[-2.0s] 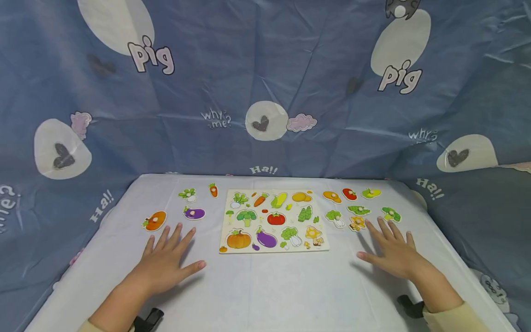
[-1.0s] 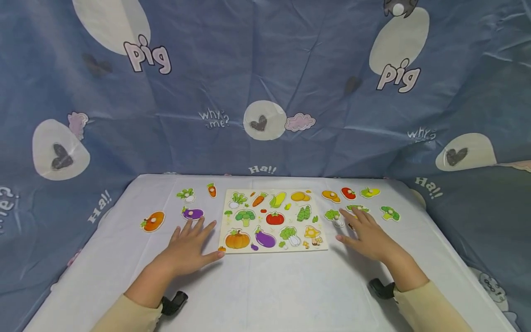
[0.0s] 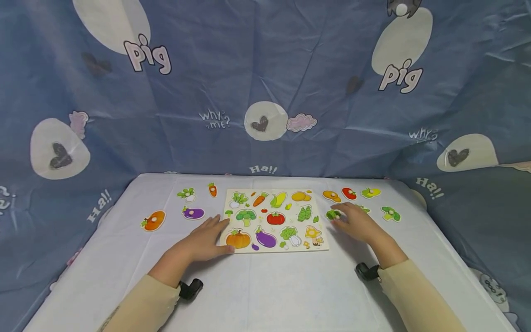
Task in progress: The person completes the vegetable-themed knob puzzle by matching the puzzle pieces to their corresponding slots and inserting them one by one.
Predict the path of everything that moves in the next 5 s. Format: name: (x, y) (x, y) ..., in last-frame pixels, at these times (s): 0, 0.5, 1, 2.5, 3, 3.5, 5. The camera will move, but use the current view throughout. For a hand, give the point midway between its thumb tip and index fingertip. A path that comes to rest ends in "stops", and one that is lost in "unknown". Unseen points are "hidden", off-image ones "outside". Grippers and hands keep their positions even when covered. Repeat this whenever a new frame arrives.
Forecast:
green and white cabbage puzzle piece: (333, 216) (334, 216) (333, 218) (324, 221) (309, 226) (292, 233) (290, 236)

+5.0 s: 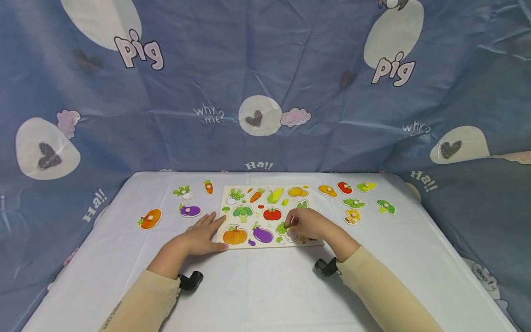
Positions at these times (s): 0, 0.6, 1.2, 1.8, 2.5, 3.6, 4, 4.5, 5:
yellow-orange mushroom puzzle piece: (353, 216) (353, 216) (353, 216) (353, 216) (351, 217) (344, 216) (332, 222) (316, 229) (310, 232)
right hand: (282, 230) (307, 217) (330, 213) (341, 215) (345, 217) (337, 215) (324, 220) (309, 227) (303, 231)

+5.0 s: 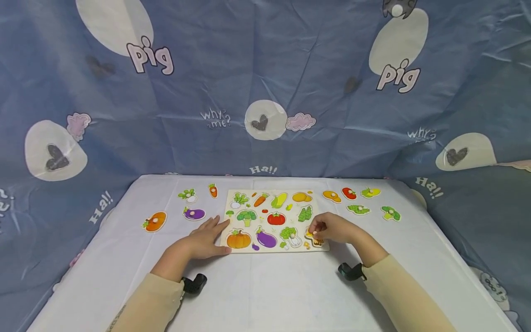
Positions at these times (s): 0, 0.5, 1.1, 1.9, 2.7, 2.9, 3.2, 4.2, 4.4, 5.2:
green pea pod puzzle piece: (358, 209) (358, 209) (358, 209) (358, 209) (358, 209) (358, 209) (358, 209) (356, 209) (355, 210) (341, 204)
right hand: (308, 236) (306, 236) (307, 235) (329, 212) (352, 200) (353, 202) (353, 204) (351, 210) (351, 210) (336, 202)

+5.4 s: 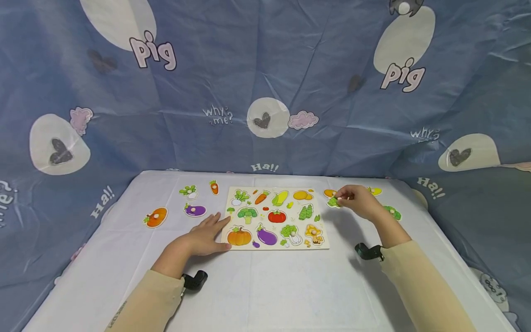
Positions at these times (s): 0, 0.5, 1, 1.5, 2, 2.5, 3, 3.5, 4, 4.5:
green pea pod puzzle piece: (335, 202) (315, 211) (307, 214) stops
right hand: (331, 200) (311, 209) (301, 211) (299, 212) (299, 212) (300, 212) (314, 209) (332, 208) (352, 206) (374, 205)

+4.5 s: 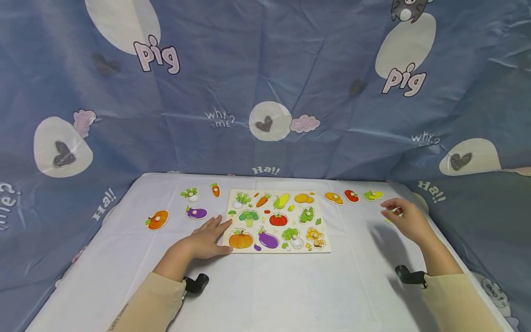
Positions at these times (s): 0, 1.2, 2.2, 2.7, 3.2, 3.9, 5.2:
green broccoli puzzle piece: (396, 214) (396, 214) (391, 215) (388, 212) (371, 202) (327, 203) (256, 213)
right hand: (375, 208) (387, 214) (386, 216) (383, 212) (363, 204) (320, 204) (251, 212)

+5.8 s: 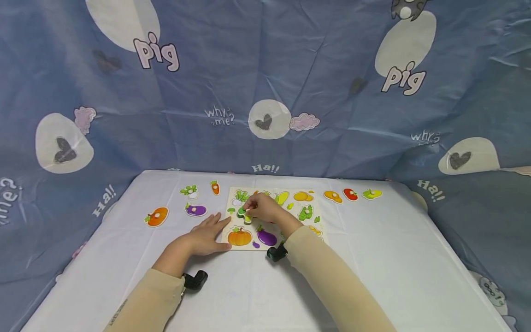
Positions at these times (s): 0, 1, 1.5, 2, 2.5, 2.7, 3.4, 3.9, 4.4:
right hand: (240, 212) (240, 215) (251, 208) (263, 207) (280, 205) (287, 204) (313, 198) (322, 195) (327, 193)

